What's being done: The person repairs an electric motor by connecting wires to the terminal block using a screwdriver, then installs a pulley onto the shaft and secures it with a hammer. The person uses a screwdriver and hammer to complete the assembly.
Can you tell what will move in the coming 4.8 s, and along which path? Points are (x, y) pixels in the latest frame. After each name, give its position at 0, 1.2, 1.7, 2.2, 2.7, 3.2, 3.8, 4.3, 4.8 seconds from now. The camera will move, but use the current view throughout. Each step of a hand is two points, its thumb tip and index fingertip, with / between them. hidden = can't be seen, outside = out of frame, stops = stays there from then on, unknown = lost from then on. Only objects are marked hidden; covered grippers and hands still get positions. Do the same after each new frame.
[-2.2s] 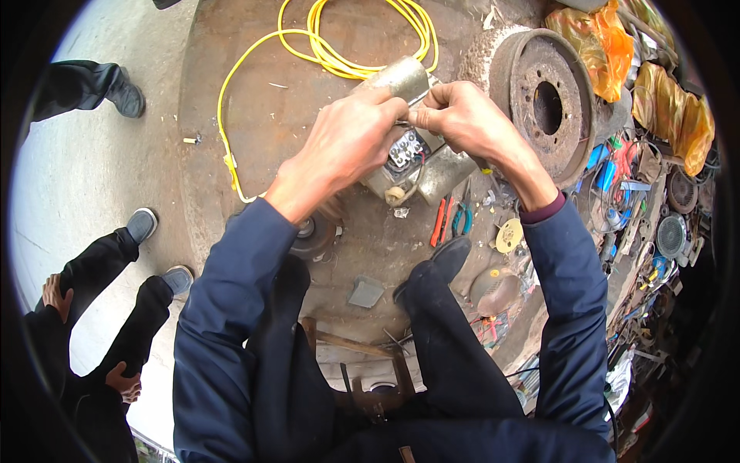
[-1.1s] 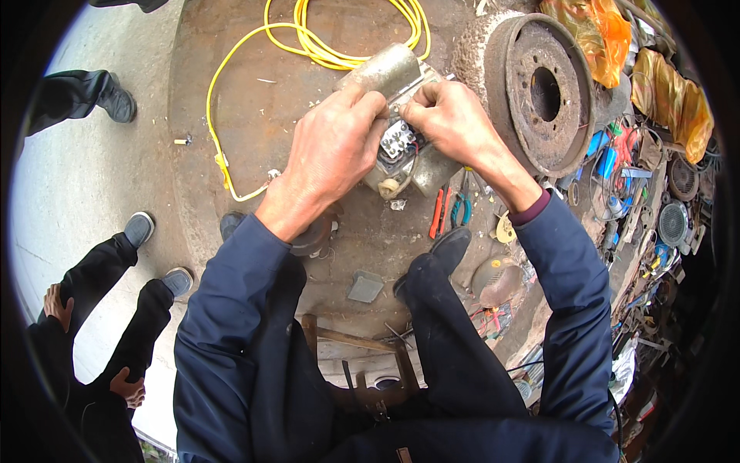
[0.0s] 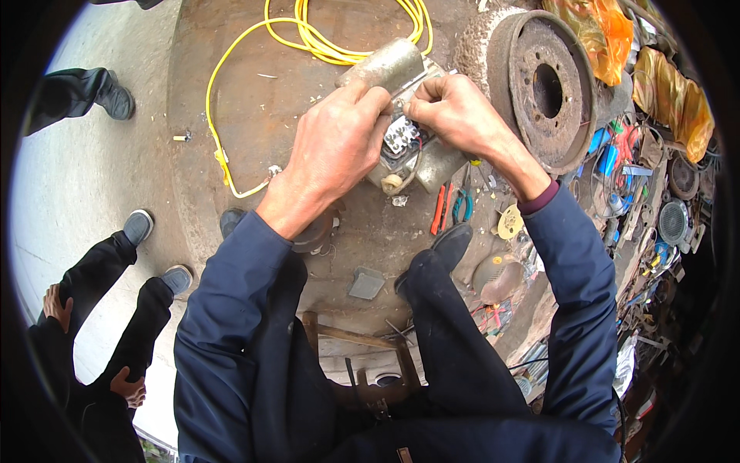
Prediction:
green and yellow screwdriver: (473, 160) (465, 169) (459, 168) (460, 167) (459, 178) (462, 176) (455, 178) (460, 172) hidden
left hand: (385, 119)/(381, 111) (388, 122)/(385, 112) (390, 126)/(392, 117) (397, 134)/(401, 116) (394, 132)/(394, 120) (394, 135)/(391, 122) (388, 120)/(392, 110) (388, 126)/(393, 114) (385, 129)/(390, 119)

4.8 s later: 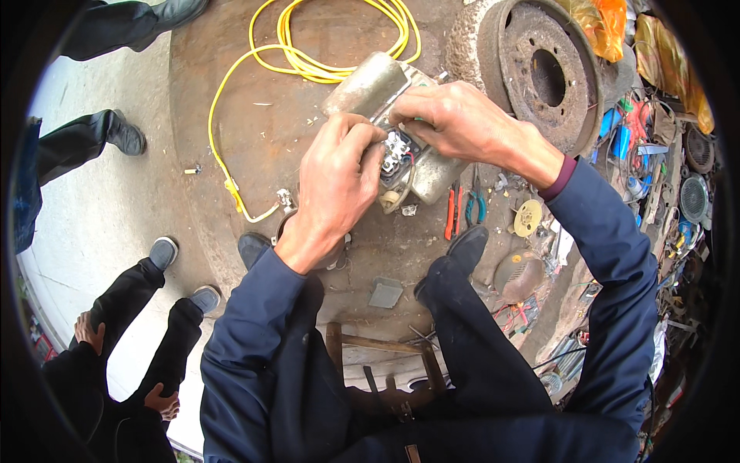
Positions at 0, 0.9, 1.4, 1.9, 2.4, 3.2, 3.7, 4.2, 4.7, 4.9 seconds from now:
green and yellow screwdriver: hidden hidden (484, 156) (472, 186) (467, 194) (473, 173) (480, 160) (475, 170) (515, 152) (473, 149)
left hand: (376, 147)/(378, 136) (386, 139)/(383, 130) (386, 139)/(385, 131) (379, 148)/(378, 138) (380, 152)/(376, 142) (381, 155)/(378, 142) (377, 139)/(379, 124) (383, 132)/(395, 125) stops
right hand: (409, 128)/(401, 119) (402, 129)/(405, 118) (401, 127)/(414, 138) (401, 129)/(412, 141) (404, 126)/(412, 139) (396, 128)/(406, 137) (395, 130)/(409, 137) (397, 134)/(416, 135) (671, 107)/(636, 115) (601, 92)/(572, 111)

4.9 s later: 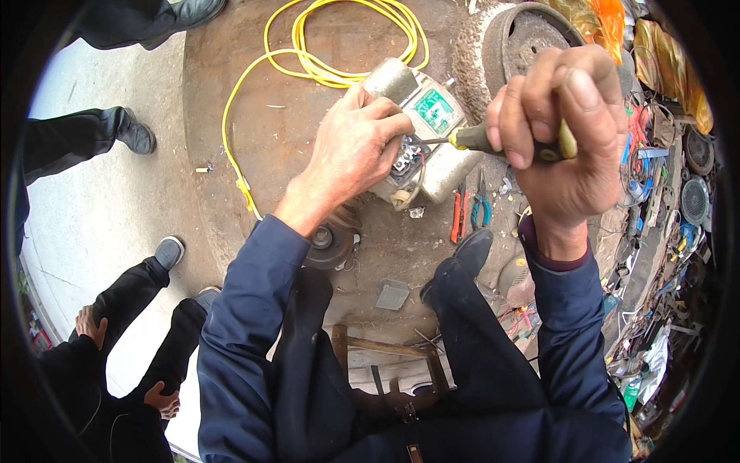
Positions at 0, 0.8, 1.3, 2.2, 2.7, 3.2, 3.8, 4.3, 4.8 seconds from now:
green and yellow screwdriver: (483, 139) (467, 135) (480, 147) (481, 150) (469, 149) (467, 151) (474, 154) (464, 147) (479, 113)
left hand: (395, 135)/(407, 130) (397, 136)/(408, 129) (396, 135)/(406, 130) (397, 135)/(409, 131) (393, 138)/(405, 132) (392, 138)/(407, 131) (391, 137)/(405, 132) (387, 128)/(402, 119) (254, 184)/(254, 177)
right hand: (591, 87)/(567, 104) (503, 92)/(506, 79) (479, 159)/(502, 112) (471, 166)/(494, 119) (471, 160)/(489, 121) (470, 181)/(474, 130) (467, 183)/(487, 131) (465, 150)/(483, 103) (490, 96)/(511, 81)

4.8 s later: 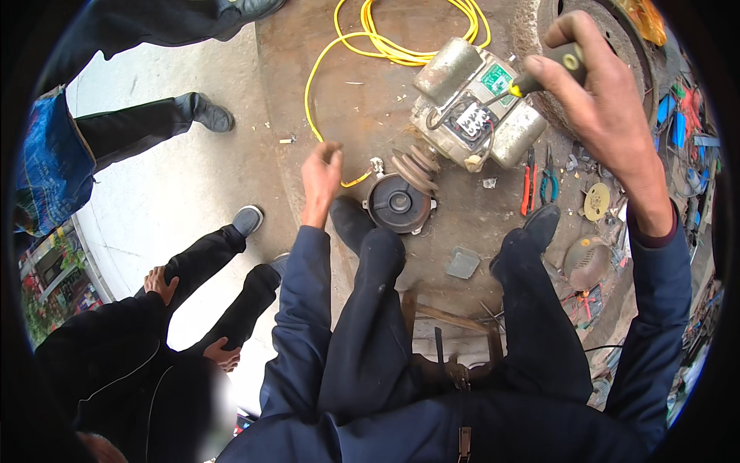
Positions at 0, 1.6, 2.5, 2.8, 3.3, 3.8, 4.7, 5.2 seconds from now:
green and yellow screwdriver: (532, 81) (493, 238) (496, 226) (492, 230) (512, 208) (509, 184) (504, 176) (458, 201)
yellow power cable: (341, 38) (363, 46) (361, 47) (362, 51) (358, 53) (360, 52) (360, 52) (352, 52)
small white terminal connector: (377, 166) (436, 190) (454, 187) (452, 189) (433, 184) (437, 182) (434, 182) (393, 161)
left hand: (336, 153)/(337, 147) (429, 197)/(433, 190) (446, 200)/(447, 195) (445, 189)/(440, 177) (426, 184)/(437, 173) (432, 180)/(439, 172) (431, 181)/(432, 173) (389, 164)/(386, 160)
right hand: (538, 66)/(556, 53) (454, 190)/(435, 189) (474, 168)/(449, 173) (467, 168)/(445, 177) (529, 135)/(504, 129) (602, 195)/(570, 157) (578, 171)/(554, 134) (468, 233)/(469, 205)

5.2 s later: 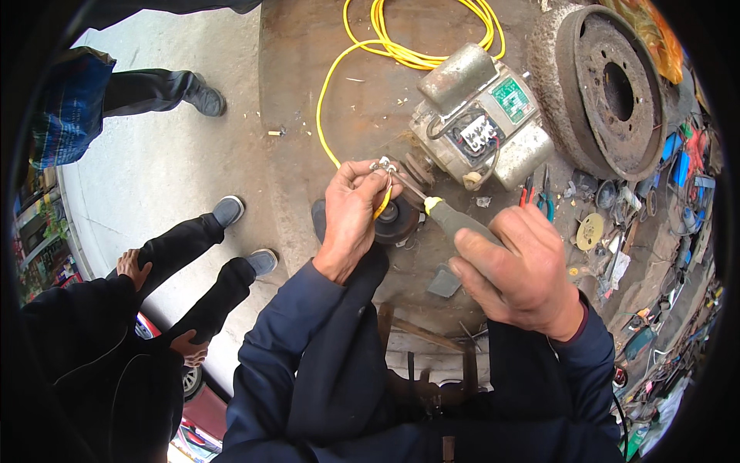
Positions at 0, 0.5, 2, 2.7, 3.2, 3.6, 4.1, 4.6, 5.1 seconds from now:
green and yellow screwdriver: (454, 223) (472, 197) (498, 183) (495, 187) (496, 185) (514, 265) (428, 207) (448, 230) (444, 239)
small white terminal connector: (384, 167) (382, 162) (393, 158) (388, 156) (388, 157) (389, 161) (396, 174) (339, 135) (380, 108)
left hand: (380, 171)/(378, 166) (378, 165)/(375, 159) (376, 155)/(389, 152) (373, 152)/(378, 157) (373, 153)/(378, 157) (374, 158)/(383, 153) (392, 179)/(394, 159) (333, 135)/(341, 121) (374, 103)/(375, 96)
right hand: (461, 260)/(468, 230) (484, 230)/(497, 189) (532, 208)/(540, 184) (521, 197)/(533, 172) (534, 193)/(540, 161) (523, 205)/(515, 200) (397, 200)/(401, 201) (419, 225)/(422, 235) (415, 240)/(415, 242)

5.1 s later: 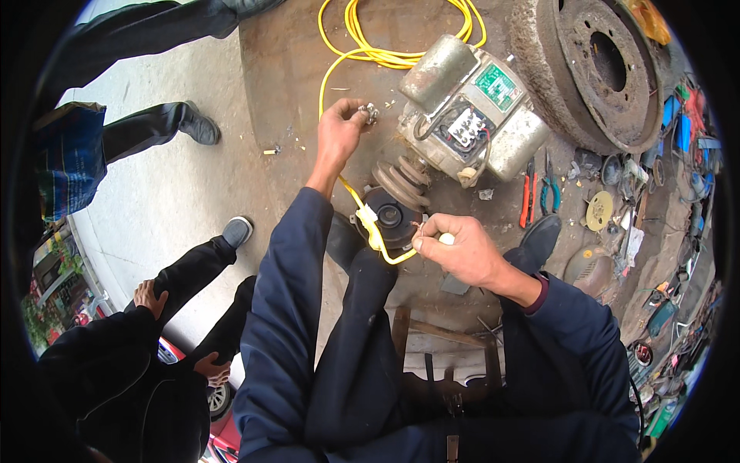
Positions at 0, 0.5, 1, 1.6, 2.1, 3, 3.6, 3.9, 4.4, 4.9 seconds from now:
green and yellow screwdriver: (446, 240) (454, 225) (475, 218) (472, 222) (469, 237) (463, 235) (470, 285) (468, 243) (473, 288) (463, 239)
yellow power cable: (345, 56) (345, 55) (345, 55) (351, 56) (346, 58) (355, 56) (343, 38) (348, 55) (337, 48) (344, 57)
left hand: (362, 110)/(363, 102) (407, 220)/(404, 201) (408, 218)/(413, 213) (423, 232)/(421, 228) (411, 214)/(410, 218) (425, 223)/(426, 229) (423, 231)/(418, 230) (423, 225)/(415, 227) (420, 232)/(414, 229) (420, 226)/(411, 229)
right hand: (417, 244)/(418, 245) (419, 219)/(418, 224) (442, 216)/(440, 190) (436, 230)/(436, 224) (437, 240)/(442, 237) (431, 236)/(442, 232) (439, 224)/(434, 240) (436, 241)/(435, 209) (435, 225)/(432, 238) (432, 231)/(432, 216)

